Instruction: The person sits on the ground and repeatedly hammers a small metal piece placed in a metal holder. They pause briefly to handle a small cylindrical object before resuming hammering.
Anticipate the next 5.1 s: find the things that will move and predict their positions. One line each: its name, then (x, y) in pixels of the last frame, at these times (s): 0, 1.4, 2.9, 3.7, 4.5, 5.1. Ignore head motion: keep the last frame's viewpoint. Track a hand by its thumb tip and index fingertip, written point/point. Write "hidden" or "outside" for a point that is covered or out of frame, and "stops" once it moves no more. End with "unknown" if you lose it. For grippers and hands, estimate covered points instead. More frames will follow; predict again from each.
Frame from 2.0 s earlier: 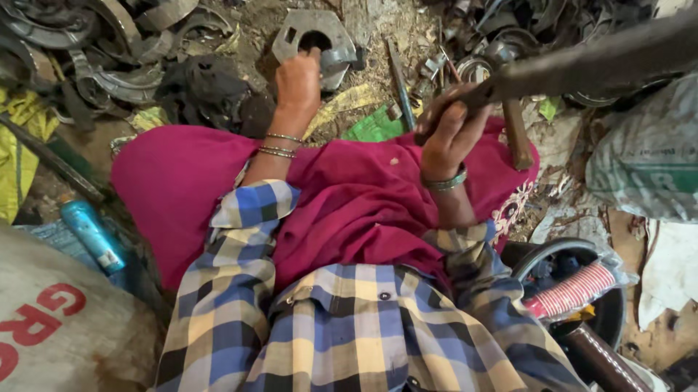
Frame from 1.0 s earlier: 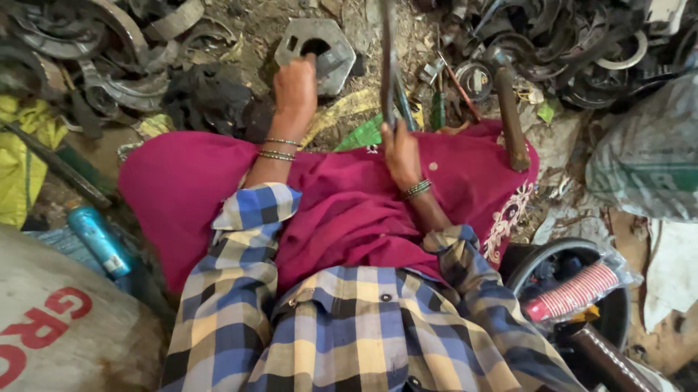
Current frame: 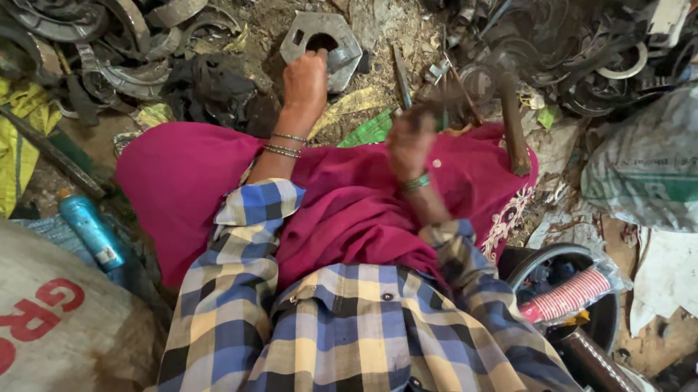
long flat metal blade: (464, 87) (367, 56) outside (546, 44) (386, 51) (369, 35)
small metal piston with rod: (338, 58) (335, 37) (336, 28) (338, 36) (324, 23) (338, 33)
left hand: (323, 66)/(322, 62) (313, 43)/(313, 46) (318, 31)/(318, 31) (322, 40)/(324, 40) (307, 32)/(310, 32) (321, 39)/(323, 39)
right hand: (397, 108)/(400, 105) (368, 110)/(378, 110) (440, 64)/(436, 65) (431, 78)/(419, 71) (382, 93)/(387, 98) (370, 103)/(377, 104)

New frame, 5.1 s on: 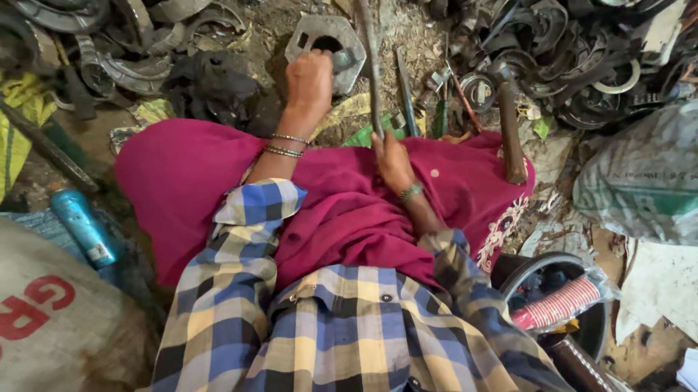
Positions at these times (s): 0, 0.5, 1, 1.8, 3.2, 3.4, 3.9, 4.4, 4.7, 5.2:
long flat metal blade: (372, 63) (433, 77) (575, 72) (365, 68) (424, 46) (576, 41) (462, 21) (389, 41) (469, 10) outside
left hand: (324, 65)/(326, 65) (327, 69)/(330, 66) (329, 67)/(331, 64) (327, 67)/(328, 66) (325, 66)/(330, 62) (327, 62)/(329, 60) (327, 57)/(329, 56) (326, 59)/(330, 55) stops
right hand: (371, 128)/(377, 129) (394, 118)/(394, 110) (451, 123)/(437, 111) (377, 129)/(380, 123) (409, 103)/(406, 110) (461, 101)/(451, 89) (431, 83)/(426, 78) (387, 97)/(398, 91) (416, 67)/(417, 61) (456, 60)/(446, 54)

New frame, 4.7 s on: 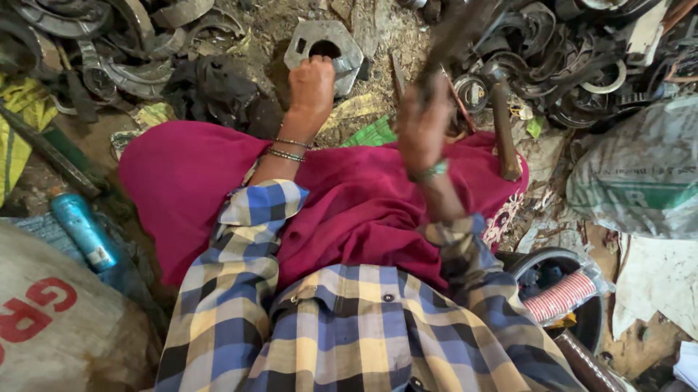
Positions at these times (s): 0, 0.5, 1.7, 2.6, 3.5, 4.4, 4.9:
long flat metal blade: (458, 30) (504, 19) (511, 31) (378, 63) (384, 60) (353, 74) (372, 54)
small metal piston with rod: (342, 65) (343, 63) (342, 57) (338, 53) (334, 54) (327, 65) (326, 63)
left hand: (324, 70)/(326, 66) (325, 67)/(327, 65) (323, 58)/(326, 58) (320, 59)/(317, 50) (329, 68)/(323, 49) (314, 72)/(311, 69) (310, 62)/(310, 61)
right hand: (408, 84)/(409, 77) (446, 78)/(436, 72) (444, 94)/(434, 91) (370, 115)/(369, 128) (370, 110)/(373, 112) (358, 116)/(368, 115) (363, 105)/(371, 105)

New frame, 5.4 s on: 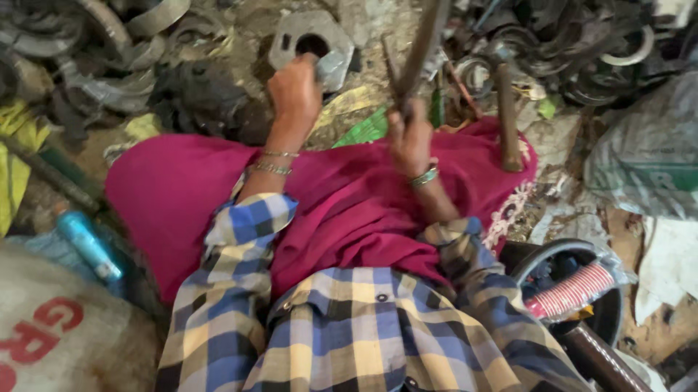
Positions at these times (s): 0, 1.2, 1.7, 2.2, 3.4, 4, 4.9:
long flat metal blade: (422, 46) (385, 65) (383, 67) (381, 66) (384, 76) (355, 81) (517, 80)
small metal piston with rod: (328, 69) (324, 62) (323, 64) (325, 63) (335, 73) (340, 74) (349, 75)
left hand: (312, 80)/(308, 69) (331, 44)/(300, 7) (327, 48)/(295, 11) (319, 41)/(293, 26) (321, 47)/(317, 64) (325, 52)/(323, 69) (333, 56)/(328, 73)
right hand: (389, 111)/(398, 98) (372, 108)/(370, 113) (369, 111)/(368, 118) (368, 110)/(368, 117) (371, 123)/(373, 126) (371, 154)/(381, 144) (412, 160)/(417, 146)

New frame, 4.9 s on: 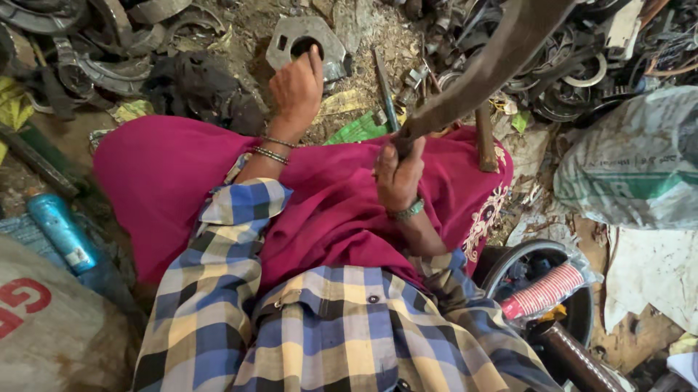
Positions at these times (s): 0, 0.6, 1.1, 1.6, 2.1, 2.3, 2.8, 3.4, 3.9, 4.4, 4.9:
long flat metal blade: (485, 74) (412, 74) (427, 75) (477, 92) (510, 97) (359, 66) (359, 68) (394, 61) (384, 59) (397, 65) (351, 77)
right hand: (390, 149)/(395, 138) (371, 139)/(378, 131) (373, 137)/(378, 132) (382, 139)/(384, 132) (390, 139)/(392, 129) (364, 139)/(374, 133) (361, 139)/(371, 135) (379, 131)/(388, 129) (374, 133)/(387, 125) (382, 135)/(397, 129) (357, 141)/(363, 135)

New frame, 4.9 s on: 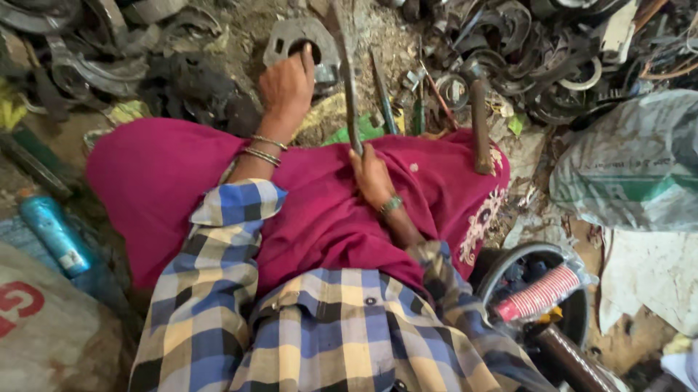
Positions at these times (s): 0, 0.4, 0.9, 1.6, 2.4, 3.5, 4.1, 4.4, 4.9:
long flat metal blade: (348, 78) (501, 104) (562, 116) (345, 76) (452, 62) (344, 67) (343, 76) (386, 63) (371, 69)
small metal piston with rod: (323, 73) (326, 74) (326, 69) (324, 71) (327, 70) (304, 66) (320, 72) stops
left hand: (311, 49)/(304, 71) (311, 51)/(305, 69) (310, 47)/(307, 65) (309, 47)/(306, 65) (310, 47)/(309, 68) (292, 44)/(282, 66) (308, 49)/(301, 66) (314, 40)/(305, 65) (310, 43)/(303, 72)
right hand: (354, 143)/(360, 137) (398, 147)/(392, 141) (417, 145)/(415, 134) (362, 139)/(370, 135) (397, 129)/(396, 123) (345, 140)/(356, 139) (350, 145)/(361, 141) (366, 140)/(372, 136) (364, 144)/(372, 140)

